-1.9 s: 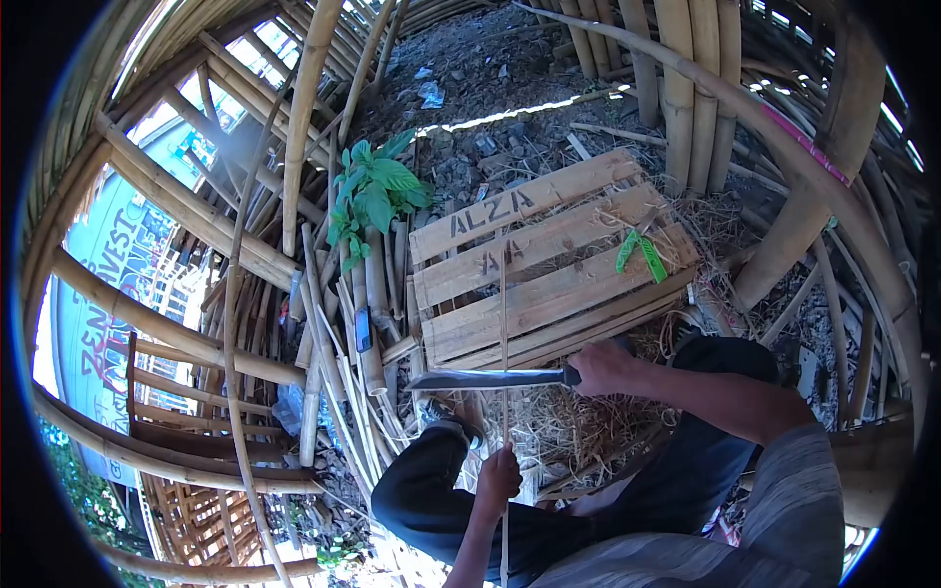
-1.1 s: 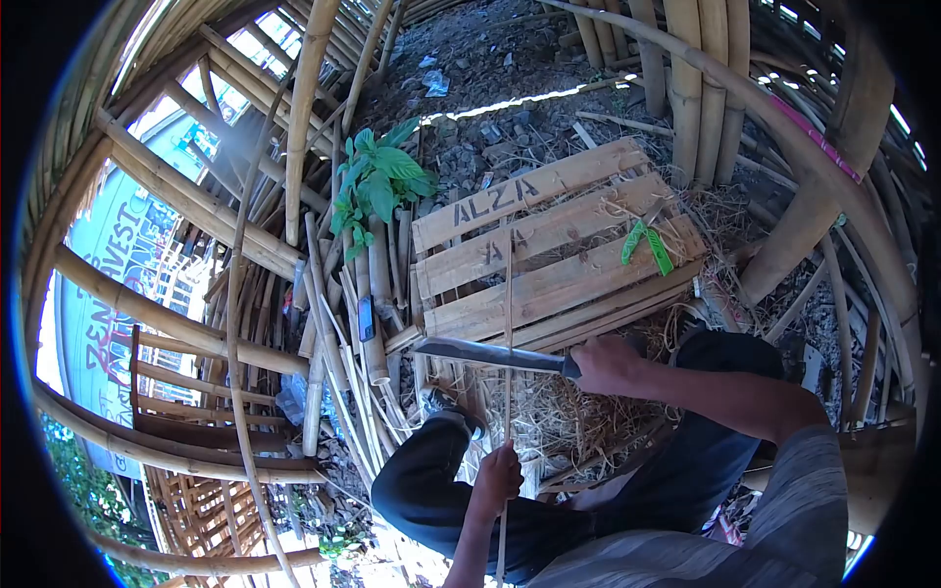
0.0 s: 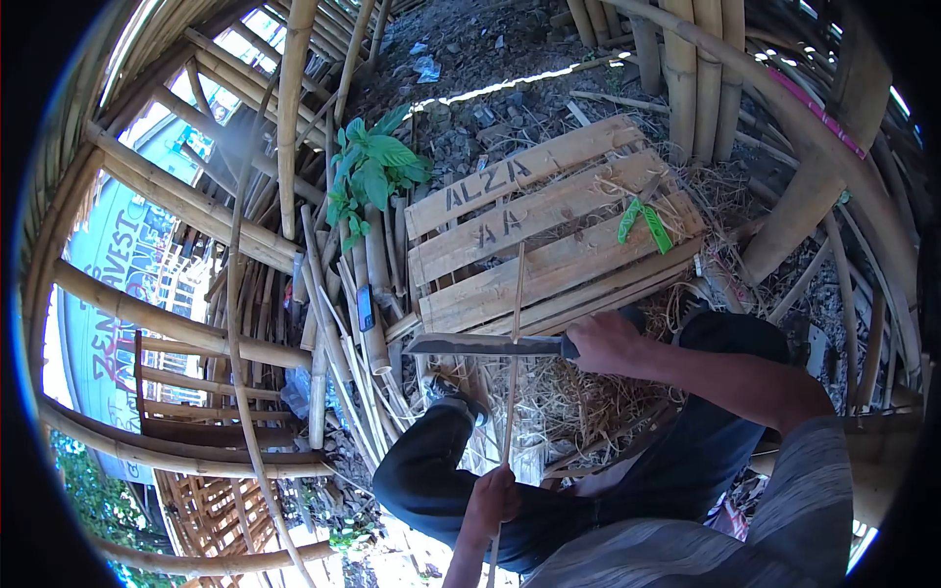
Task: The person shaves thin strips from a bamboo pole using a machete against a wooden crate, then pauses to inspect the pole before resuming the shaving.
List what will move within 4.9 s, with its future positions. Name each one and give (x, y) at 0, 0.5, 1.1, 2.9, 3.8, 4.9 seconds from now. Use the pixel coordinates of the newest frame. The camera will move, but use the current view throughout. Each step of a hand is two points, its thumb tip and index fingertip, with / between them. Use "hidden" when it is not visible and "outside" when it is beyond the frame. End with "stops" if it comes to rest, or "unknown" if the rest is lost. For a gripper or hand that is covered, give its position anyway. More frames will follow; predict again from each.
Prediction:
machete with black handle: (515, 345) (509, 389) (516, 340) (537, 325) (529, 230) (503, 387)
thin bamboo strip: (512, 409) (515, 407) (516, 416) (527, 454) (479, 406) (505, 404)
left hand: (505, 464)/(503, 486) (515, 464)/(516, 485) (512, 479)/(514, 499) (526, 555)/(522, 542) (490, 519)/(497, 532) (501, 455)/(504, 476)
right hand: (582, 353)/(582, 341) (584, 381)/(583, 366) (585, 348)/(586, 336) (602, 339)/(603, 325) (594, 283)/(601, 274) (576, 386)/(577, 373)

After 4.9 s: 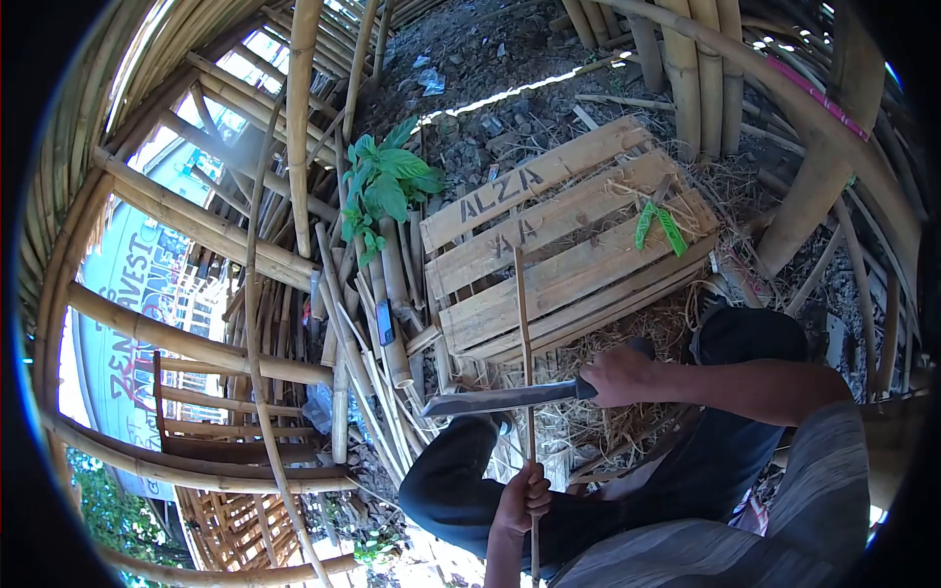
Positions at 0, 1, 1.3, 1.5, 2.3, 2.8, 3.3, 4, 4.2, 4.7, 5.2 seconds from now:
machete with black handle: (526, 395) (538, 331) (540, 328) (537, 340) (545, 339) (546, 304) (553, 273) (530, 361) (530, 402) (534, 352) (523, 350)
thin bamboo strip: (529, 412) (532, 416) (534, 419) (534, 418) (540, 429) (512, 437) (512, 419) (521, 415) (523, 421) (523, 427) (517, 427)
left hand: (526, 462)/(530, 483) (524, 474)/(527, 496) (529, 481)/(530, 504) (530, 479)/(530, 501) (532, 511)/(531, 531) (513, 522)/(520, 540) (527, 477)/(533, 493) (526, 476)/(529, 498) (529, 484)/(533, 505) (527, 490)/(530, 513) (524, 491)/(526, 512)
right hand: (599, 391)/(599, 377) (608, 350)/(610, 340) (610, 347)/(611, 336) (607, 352)/(607, 339) (614, 350)/(615, 339) (613, 329)/(618, 317) (605, 334)/(617, 330) (601, 370)/(600, 358) (603, 378)/(602, 365) (601, 357)/(602, 344) (594, 365)/(594, 353)

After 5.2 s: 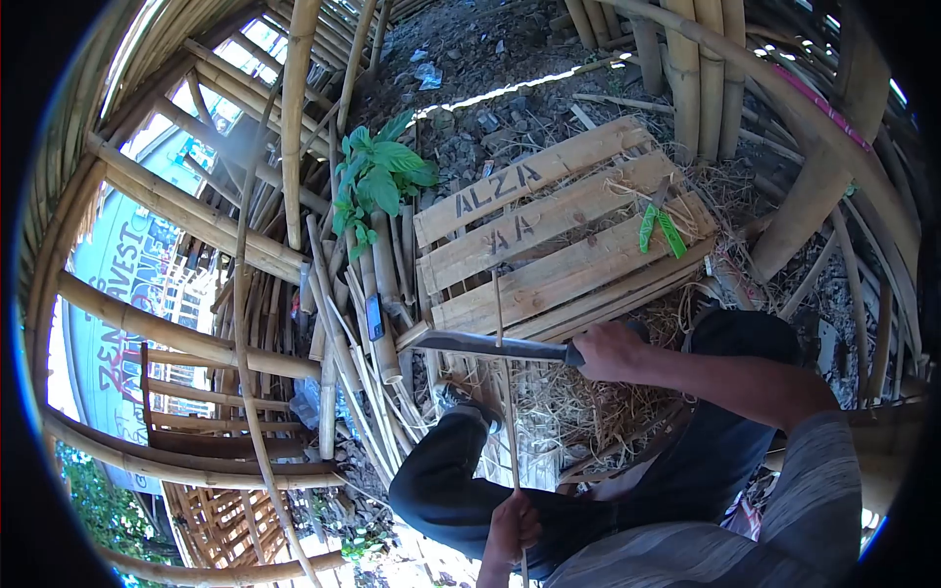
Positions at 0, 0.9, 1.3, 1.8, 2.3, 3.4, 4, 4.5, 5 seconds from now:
machete with black handle: (518, 348) (515, 385) (531, 342) (549, 307) (544, 204) (532, 380) (524, 399) (522, 400) (508, 414)
thin bamboo strip: (510, 426) (512, 434) (518, 442) (480, 454) (444, 378) (522, 408) (512, 417) stops
left hand: (517, 491)/(519, 512) (514, 507)/(517, 529) (518, 520)/(520, 541) (477, 549)/(485, 570) (462, 470)/(466, 486) (525, 454)/(534, 472) (514, 453)/(516, 473) (514, 457)/(522, 482) (514, 447)/(519, 473)
right hand: (590, 365)/(589, 353) (594, 368)/(593, 357) (603, 348)/(604, 337) (613, 321)/(618, 309) (598, 283)/(606, 279) (601, 381)/(600, 362) (596, 393)/(595, 378) (596, 387)/(593, 374) (586, 404)/(583, 392)

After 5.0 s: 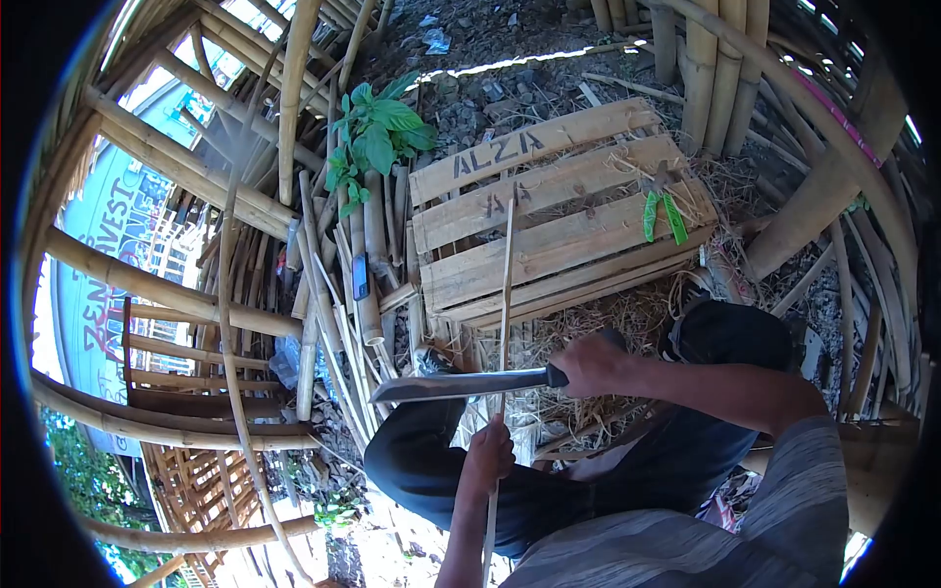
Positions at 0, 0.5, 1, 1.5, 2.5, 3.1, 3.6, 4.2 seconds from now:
machete with black handle: (491, 382) (506, 329) (502, 338) (510, 330) (507, 343) (498, 356) (494, 378) (492, 405)
left hand: (495, 417)/(498, 445) (500, 423)/(504, 447) (506, 430)/(510, 454) (496, 448)/(500, 471) (494, 462)/(501, 488) (501, 447)/(502, 474) (501, 455)/(505, 476) (502, 443)/(509, 465)
right hand: (571, 378)/(569, 366) (580, 351)/(580, 337) (575, 353)/(576, 341) (581, 336)/(581, 324) (580, 343)/(580, 334) (576, 345)/(572, 333) (573, 360)/(572, 348) (566, 385)/(565, 372)

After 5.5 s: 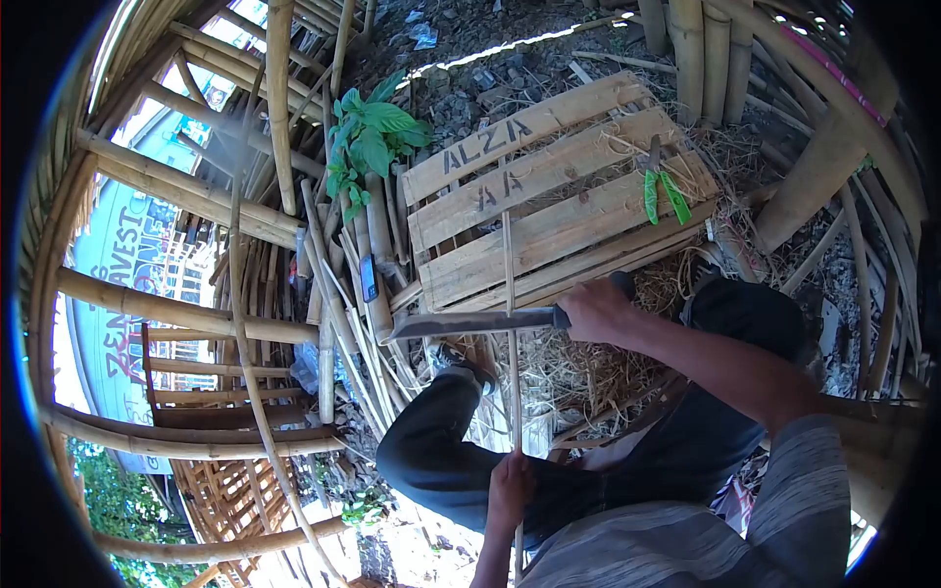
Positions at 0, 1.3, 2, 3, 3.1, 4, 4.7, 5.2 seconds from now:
machete with black handle: (503, 320) (495, 367) (496, 373) (502, 312) (503, 312) (498, 306) (507, 315) (504, 320)
right hand: (577, 335)/(574, 321) (571, 365)/(570, 355) (573, 347)/(571, 336) (581, 321)/(579, 302) (580, 321)/(578, 302) (574, 329)/(579, 313) (581, 326)/(583, 313) (581, 324)/(581, 312)

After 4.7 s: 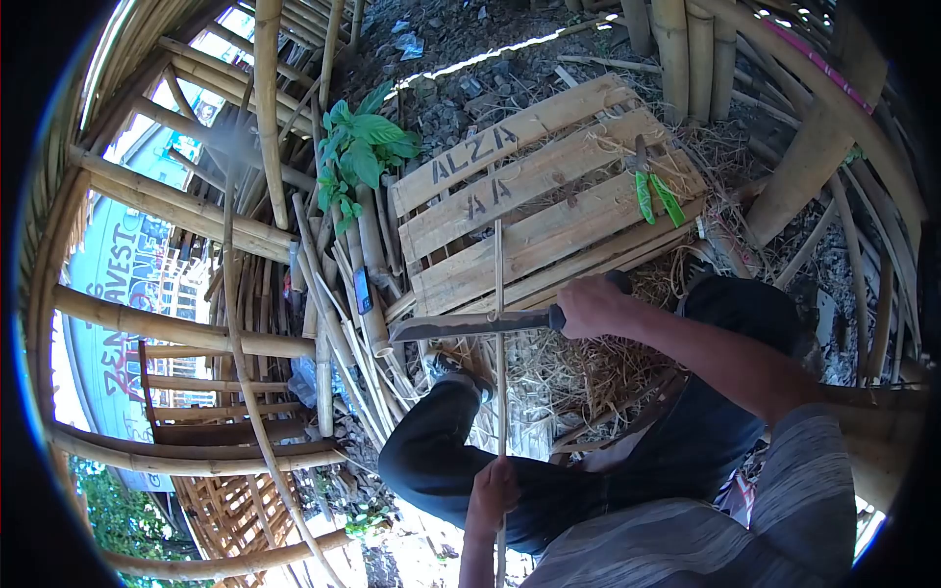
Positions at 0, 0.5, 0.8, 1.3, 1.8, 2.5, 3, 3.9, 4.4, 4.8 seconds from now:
machete with black handle: (500, 322) (497, 327) (492, 392) (496, 305) (494, 373) (487, 358) (495, 315) (506, 277) (474, 290) (492, 400)
left hand: (501, 457)/(506, 478) (501, 452)/(506, 474) (504, 455)/(510, 475) (504, 452)/(506, 476) (509, 459)/(511, 476) (502, 456)/(506, 477) (505, 464)/(510, 485) (508, 492)/(511, 514) (496, 467)/(504, 487) (510, 467)/(517, 484)
right hand: (574, 330)/(576, 317) (574, 328)/(574, 316) (574, 373)/(574, 359) (570, 306)/(570, 296) (576, 354)/(576, 342) (567, 361)/(571, 345) (570, 330)/(575, 317) (578, 288)/(577, 277) (555, 340)/(564, 332) (568, 389)/(571, 372)

